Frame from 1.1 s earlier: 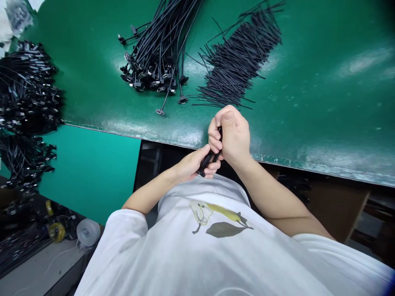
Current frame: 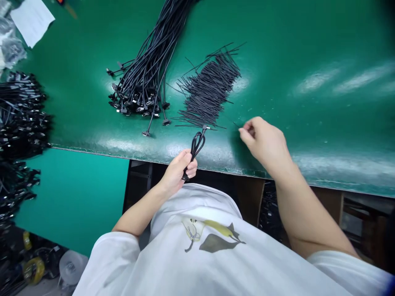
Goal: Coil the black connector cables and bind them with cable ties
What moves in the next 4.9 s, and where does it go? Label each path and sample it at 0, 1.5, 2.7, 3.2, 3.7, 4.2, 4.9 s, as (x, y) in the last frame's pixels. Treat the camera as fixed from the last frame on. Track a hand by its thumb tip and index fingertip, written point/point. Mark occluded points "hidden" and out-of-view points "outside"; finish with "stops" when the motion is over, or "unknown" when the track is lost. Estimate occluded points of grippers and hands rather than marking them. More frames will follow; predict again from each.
black connector cable: (194, 153) (190, 139) (195, 156) (198, 166) outside hidden hidden
thin black cable tie: (238, 127) (190, 146) (196, 163) hidden hidden hidden hidden
left hand: (195, 152)/(199, 154) (189, 149)/(195, 137) (203, 166)/(203, 150) (214, 161)/(207, 172) (169, 139)/(168, 133) (151, 128)/(150, 121) (119, 163)/(129, 160)
right hand: (233, 133)/(237, 133) (193, 154)/(192, 157) (195, 162)/(200, 170) (201, 162)/(201, 154) (378, 133)/(350, 133) (239, 120)/(236, 107) (259, 48)/(274, 50)

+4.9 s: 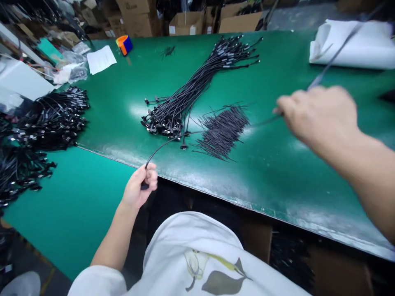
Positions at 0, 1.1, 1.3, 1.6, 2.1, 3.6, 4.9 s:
black connector cable: (262, 123) (199, 194) (210, 182) (212, 177) (218, 186) (206, 177) (217, 190)
thin black cable tie: hidden hidden hidden hidden hidden (238, 161) (212, 193)
left hand: (149, 169)/(154, 169) (191, 174)/(196, 172) (209, 189)/(210, 193) (201, 177)/(199, 188) (220, 202)/(213, 197) (212, 183)/(207, 191) (215, 198)/(213, 201)
right hand: (271, 111)/(281, 114) (231, 211)/(226, 209) (222, 187)/(218, 181) (226, 166)/(223, 183) (226, 176)/(217, 172) (235, 163)/(239, 164) (217, 202)/(213, 200)

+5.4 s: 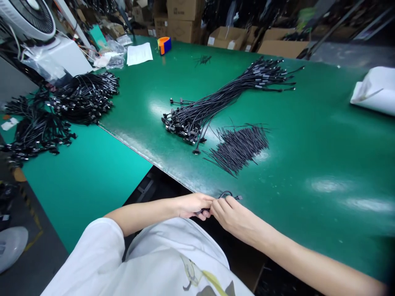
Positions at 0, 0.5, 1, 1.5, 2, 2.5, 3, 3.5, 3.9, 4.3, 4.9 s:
black connector cable: (217, 201) (214, 189) (220, 187) (219, 192) (227, 185) (256, 190) outside hidden hidden hidden hidden
black connector cable: hidden hidden hidden hidden hidden hidden hidden (245, 115) (240, 129) (275, 137) (209, 174)
left hand: (224, 208)/(216, 209) (212, 189)/(223, 194) (216, 211)/(223, 222) (222, 200)/(228, 183) (229, 187)/(228, 172) (215, 172)/(216, 158) (201, 146)/(201, 144) (226, 147)/(219, 140) (190, 164)/(197, 163) (173, 138)/(171, 145) (216, 186)/(220, 193)
right hand: (220, 209)/(218, 211) (219, 188)/(219, 199) (221, 189)/(225, 201) (216, 196)/(219, 207) (216, 195)/(218, 185) (258, 205)/(256, 206) outside (239, 145)/(248, 123) (297, 67)/(294, 76) (295, 161)/(299, 161) (237, 191)/(233, 190)

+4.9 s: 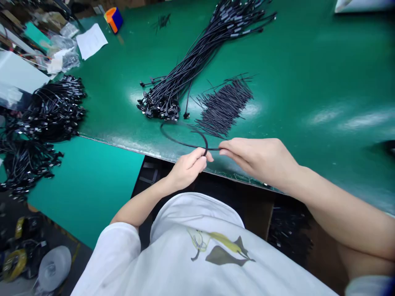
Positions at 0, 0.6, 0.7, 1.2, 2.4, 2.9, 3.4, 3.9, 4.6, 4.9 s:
black connector cable: (194, 146) (212, 148) (200, 150) (179, 144) (207, 153) (206, 156) (207, 155) (197, 152) (206, 157) (205, 150)
left hand: (203, 156)/(210, 160) (194, 153)/(200, 166) (178, 146)/(184, 157) (164, 140)/(171, 130) (206, 160)/(204, 164) (196, 152)/(201, 162) (192, 158)/(203, 159) (176, 145)/(184, 155) (202, 164)/(198, 174) (193, 149)/(193, 163)
right hand: (223, 153)/(222, 153) (240, 143)/(238, 142) (245, 146)/(243, 144) (238, 168)/(224, 165) (216, 148)/(212, 158) (211, 148)/(209, 151) (234, 149)/(231, 160) (228, 161)/(226, 162) (215, 163)/(214, 156) (219, 141)/(216, 156)

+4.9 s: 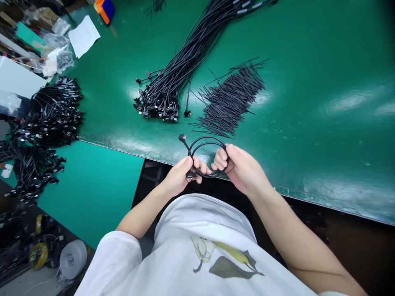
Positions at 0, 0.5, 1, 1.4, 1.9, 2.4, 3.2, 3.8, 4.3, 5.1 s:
black connector cable: (207, 155) (207, 165) (214, 170) (213, 177) (217, 179) (222, 177) (211, 163) (206, 159) (217, 165) (217, 168)
left hand: (193, 156)/(195, 169) (200, 167)/(201, 166) (208, 177)/(212, 173) (215, 182)/(220, 188) (223, 176)/(219, 190) (226, 180)/(221, 188) (209, 165)/(215, 160) (207, 160)/(218, 159) unknown
right hand: (223, 145)/(220, 161) (214, 156)/(213, 168) (209, 158)/(214, 165) (213, 149)/(211, 154) (219, 149)/(221, 155) (216, 158)/(226, 160) (225, 165)/(226, 164) (215, 169)/(215, 169) (210, 182)/(199, 185) (217, 179)/(214, 176)

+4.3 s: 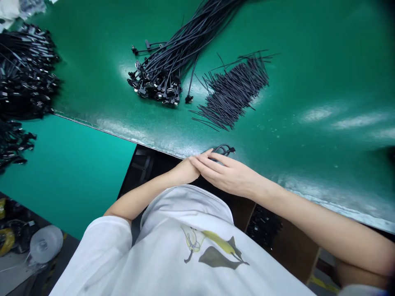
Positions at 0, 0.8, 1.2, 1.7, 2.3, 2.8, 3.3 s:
black connector cable: (216, 155) (214, 159) (213, 158) (207, 160) (214, 164) (208, 146) (220, 146)
right hand: (208, 173)/(195, 175) (214, 170)/(210, 167) (212, 165)/(216, 167) (214, 149)/(217, 162) (216, 153)/(220, 166) (216, 151)/(223, 166) (217, 150)/(221, 154)

